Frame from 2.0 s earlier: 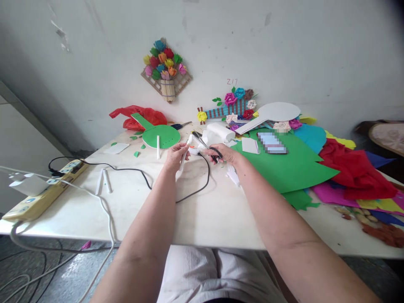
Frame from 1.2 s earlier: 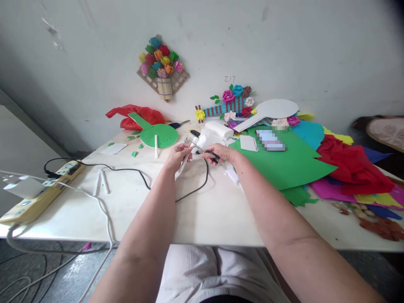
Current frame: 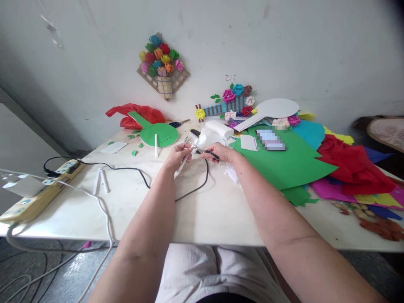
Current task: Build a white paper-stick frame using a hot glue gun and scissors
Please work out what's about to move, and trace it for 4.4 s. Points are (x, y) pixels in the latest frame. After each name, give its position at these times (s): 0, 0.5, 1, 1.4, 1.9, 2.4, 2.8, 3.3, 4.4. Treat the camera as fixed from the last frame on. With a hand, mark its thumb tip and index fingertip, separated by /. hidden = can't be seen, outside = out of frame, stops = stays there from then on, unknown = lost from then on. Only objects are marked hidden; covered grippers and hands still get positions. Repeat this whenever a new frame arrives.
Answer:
black-handled scissors: (204, 151) (204, 151) (204, 151) (203, 150) (203, 150) (203, 150) (208, 136) stops
white rolled paper stick: (184, 160) (184, 160) (185, 160) (185, 160) (184, 160) (185, 159) (189, 154) (191, 152) (192, 151)
right hand: (199, 157)/(207, 159) (199, 157)/(206, 160) (200, 157)/(208, 160) (196, 155)/(206, 159) (199, 157)/(204, 159) (200, 158)/(204, 157) (202, 147)/(204, 142) (199, 147)/(198, 141) (201, 148)/(201, 139)

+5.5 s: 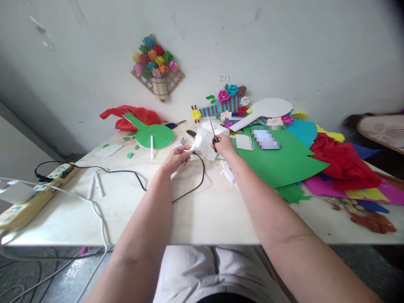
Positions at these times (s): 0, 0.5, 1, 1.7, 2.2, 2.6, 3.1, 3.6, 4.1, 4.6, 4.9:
black-handled scissors: (215, 136) (214, 142) (209, 140) (205, 141) (211, 145) (211, 152) (215, 153) stops
white rolled paper stick: (188, 151) (187, 150) (181, 149) (177, 153) (178, 153) (179, 153) (184, 151) (185, 153) stops
left hand: (194, 153)/(193, 151) (193, 149)/(192, 151) (189, 146)/(188, 147) (183, 143)/(186, 146) (182, 144)/(186, 143) (179, 141)/(185, 141) (180, 139)/(189, 137) (174, 140)/(179, 141) (164, 137)/(178, 141) (172, 139)/(176, 142) (173, 139)/(177, 143)
right hand: (211, 145)/(212, 141) (210, 149)/(217, 146) (209, 147)/(214, 141) (203, 150)/(208, 143) (214, 150)/(217, 149) (214, 151)/(216, 147) (183, 152)/(183, 159) (183, 155)/(183, 159) (181, 156)/(180, 160) stops

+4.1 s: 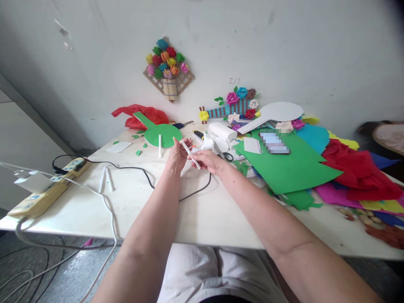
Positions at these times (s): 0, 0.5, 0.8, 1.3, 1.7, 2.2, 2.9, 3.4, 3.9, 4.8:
white rolled paper stick: (191, 154) (191, 155) (192, 156) (193, 155) (192, 154) (190, 154) (192, 151) (198, 143) (207, 141) (207, 144)
white rolled paper stick: (160, 146) (160, 146) (160, 146) (160, 146) (160, 146) (160, 146) (159, 146) (176, 133) (201, 141) (205, 144)
left hand: (174, 137)/(186, 141) (181, 139)/(185, 142) (182, 138)/(186, 143) (182, 138)/(184, 143) (181, 138)/(184, 141) (180, 138)/(182, 142) (169, 156)/(168, 155) (175, 145)/(173, 144) (194, 149)/(191, 144) (199, 155)/(200, 155)
right hand: (190, 156)/(188, 160) (190, 155)/(188, 159) (189, 154)/(188, 160) (188, 155)/(187, 161) (189, 154)/(188, 160) (189, 152)/(187, 158) (190, 154)/(192, 158) (196, 147)/(195, 149) (201, 145)/(203, 147) (201, 146)/(203, 148)

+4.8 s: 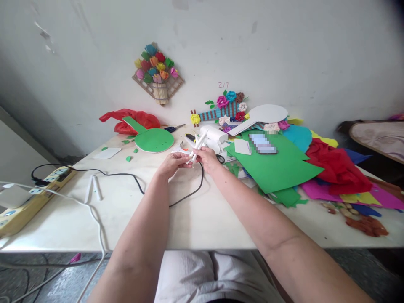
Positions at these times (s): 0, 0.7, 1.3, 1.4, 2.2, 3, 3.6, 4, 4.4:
white rolled paper stick: (198, 147) (199, 145) (198, 145) (197, 145) (198, 144) (187, 159) stops
white rolled paper stick: (196, 147) (194, 143) (194, 144) (194, 145) (191, 146) (176, 149) (176, 153) stops
left hand: (191, 159)/(191, 158) (191, 161)/(192, 159) (192, 163)/(194, 159) (192, 163)/(194, 159) (189, 153)/(190, 158) (179, 146)/(182, 151) (170, 144)/(175, 147) stops
right hand: (192, 149)/(194, 152) (194, 145)/(193, 152) (194, 148)/(195, 153) (194, 148)/(195, 153) (190, 152)/(187, 151) (183, 159)/(181, 160) stops

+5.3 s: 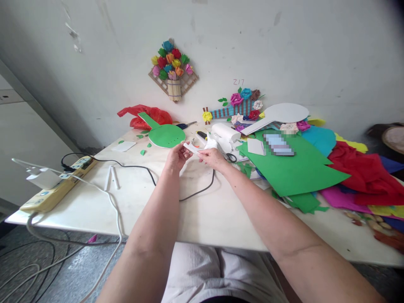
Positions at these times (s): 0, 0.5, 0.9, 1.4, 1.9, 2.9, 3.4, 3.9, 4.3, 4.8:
white rolled paper stick: (192, 149) (192, 149) (192, 149) (189, 147) (188, 147) (183, 145) (184, 144) (183, 143) (192, 146) (195, 149)
left hand: (184, 143)/(189, 143) (183, 141)/(189, 143) (183, 142)/(189, 142) (182, 139)/(190, 143) (190, 142)/(192, 145) (183, 140)/(186, 144) (185, 140)/(189, 143) (186, 140)/(188, 143) (195, 142)/(197, 146) (186, 139)/(195, 143)
right hand: (198, 155)/(195, 156) (198, 155)/(196, 156) (199, 155)/(197, 157) (199, 154)/(196, 155) (200, 147)/(200, 157) (203, 146)/(201, 157) (202, 150)/(201, 157) (202, 147)/(200, 155) (199, 150)/(200, 156) (199, 151)/(199, 156)

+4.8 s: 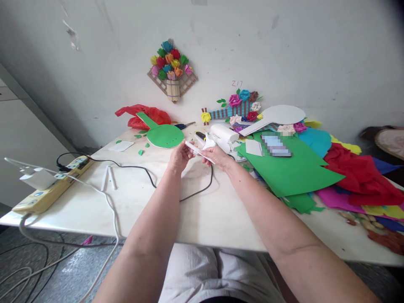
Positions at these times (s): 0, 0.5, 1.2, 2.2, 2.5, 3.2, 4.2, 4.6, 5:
white rolled paper stick: (194, 149) (193, 149) (192, 150) (191, 150) (191, 150) (192, 150) (189, 148) (189, 146) (185, 145)
left hand: (185, 140)/(193, 143) (186, 142)/(193, 143) (185, 144)/(192, 144) (185, 144)/(191, 145) (185, 144)/(191, 145) (184, 144)/(191, 145) (190, 143)/(193, 146) (198, 146)/(196, 152) (193, 144)/(192, 147)
right hand: (198, 151)/(198, 156) (197, 152)/(199, 157) (197, 153)/(198, 158) (197, 154)/(192, 155) (197, 153)/(192, 156) (197, 153)/(194, 158) (198, 151)/(198, 159) (197, 150)/(200, 158) (222, 151)/(223, 149)

